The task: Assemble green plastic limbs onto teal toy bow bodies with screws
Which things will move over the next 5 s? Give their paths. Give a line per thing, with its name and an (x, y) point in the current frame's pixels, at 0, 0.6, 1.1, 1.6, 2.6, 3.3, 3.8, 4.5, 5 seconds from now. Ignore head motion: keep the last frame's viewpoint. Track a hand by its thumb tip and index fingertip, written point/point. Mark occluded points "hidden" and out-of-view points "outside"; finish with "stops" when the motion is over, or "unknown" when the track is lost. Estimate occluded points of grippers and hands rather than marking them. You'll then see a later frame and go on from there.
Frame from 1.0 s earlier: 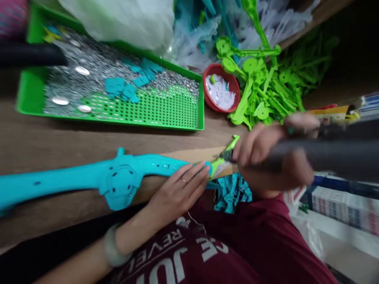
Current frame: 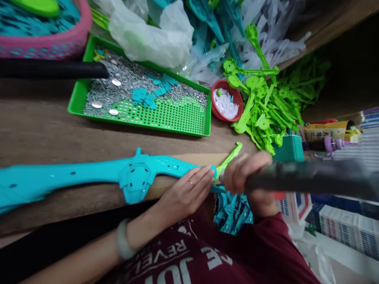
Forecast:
gray electric screwdriver: (308, 178) (238, 53) (292, 155) (260, 103) (228, 51) (243, 61) (257, 70) (229, 54) hidden
teal toy bow with green limbs: (136, 175) (151, 181) (151, 180) (152, 178) (161, 178) (164, 173) (164, 173) (167, 175) (156, 173)
left hand: (207, 188)/(216, 178) (209, 189)/(220, 177) (208, 196)/(212, 187) (207, 194)/(211, 192) (217, 192)/(221, 179) (214, 189)/(217, 185) (216, 190)/(222, 178) (212, 200)/(221, 186) (133, 104)/(134, 118)
right hand: (233, 195)/(229, 178) (200, 58)/(200, 59) (230, 163)/(236, 134) unknown

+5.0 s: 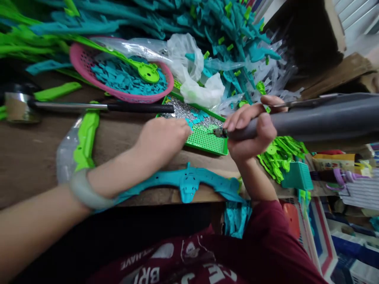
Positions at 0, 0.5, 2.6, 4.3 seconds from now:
gray electric screwdriver: (308, 122) (258, 98) (246, 103) (237, 175)
teal toy bow with green limbs: (188, 181) (188, 181) (198, 180) hidden
left hand: (189, 130)/(183, 139) (200, 145)/(197, 133) (202, 209)/(212, 191) unknown
right hand: (267, 114)/(265, 104) (234, 102)/(239, 96) (225, 105)/(226, 101) (156, 201)/(160, 176)

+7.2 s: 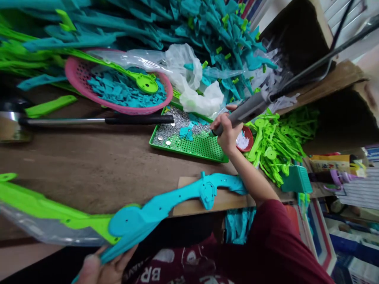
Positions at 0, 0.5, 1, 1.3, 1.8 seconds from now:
gray electric screwdriver: (245, 111) (242, 113) (211, 203) (168, 253) (151, 280)
teal toy bow with green limbs: hidden hidden (191, 201) (183, 207) (167, 218)
right hand: (224, 110)/(221, 103) (221, 113)/(219, 106) (153, 218)/(157, 164) outside/(114, 211) outside

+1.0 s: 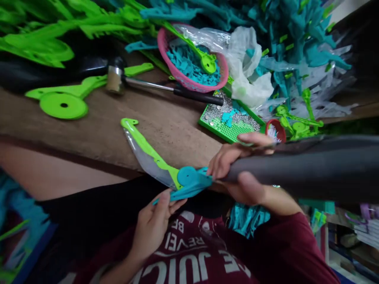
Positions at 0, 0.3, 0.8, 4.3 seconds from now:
gray electric screwdriver: (308, 168) (258, 198) (224, 224) (369, 133)
teal toy bow with green limbs: (222, 178) (216, 181) (205, 184) (243, 177)
left hand: (168, 189)/(177, 187) (167, 191)/(181, 187) (165, 193)/(182, 193) (198, 192)/(190, 171)
right hand: (242, 169)/(240, 131) (189, 203)/(198, 159) (172, 213)/(170, 195) (325, 139)/(319, 133)

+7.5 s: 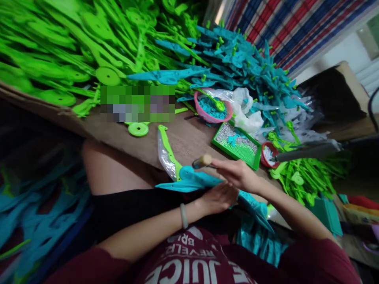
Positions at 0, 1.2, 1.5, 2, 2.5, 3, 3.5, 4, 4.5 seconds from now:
teal toy bow with green limbs: (226, 189) (231, 186) (230, 181) (234, 182) (233, 184) (229, 184) (235, 184) (248, 175) (261, 193)
hammer with black grip: (225, 170) (264, 175) (270, 176) stops
left hand: (231, 195)/(239, 191) (235, 200)/(240, 186) (238, 191)/(236, 179) (242, 190)/(239, 179) (240, 200)/(243, 182) (228, 197)/(238, 192) (231, 195)/(244, 190) (251, 184)/(250, 174) (250, 233)/(277, 244)
right hand: (226, 169)/(214, 157) (281, 194)/(277, 183) (272, 161)/(268, 159) (266, 148)/(266, 148) (272, 172)/(270, 172) (257, 191)/(253, 193) (263, 194)/(257, 187) (278, 198)/(275, 191) (299, 233)/(279, 223)

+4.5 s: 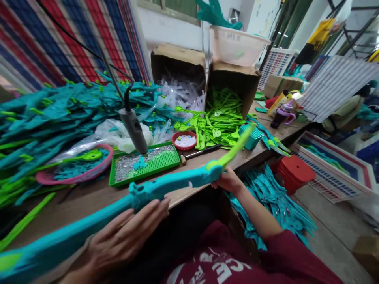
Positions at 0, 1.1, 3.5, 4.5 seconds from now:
teal toy bow with green limbs: (139, 195) (131, 206) hidden hidden
left hand: (152, 232)/(170, 216) (133, 210)/(131, 204) unknown
right hand: (216, 175)/(212, 181) (175, 190)/(168, 186) (280, 208)/(285, 207) (281, 206)/(286, 203)

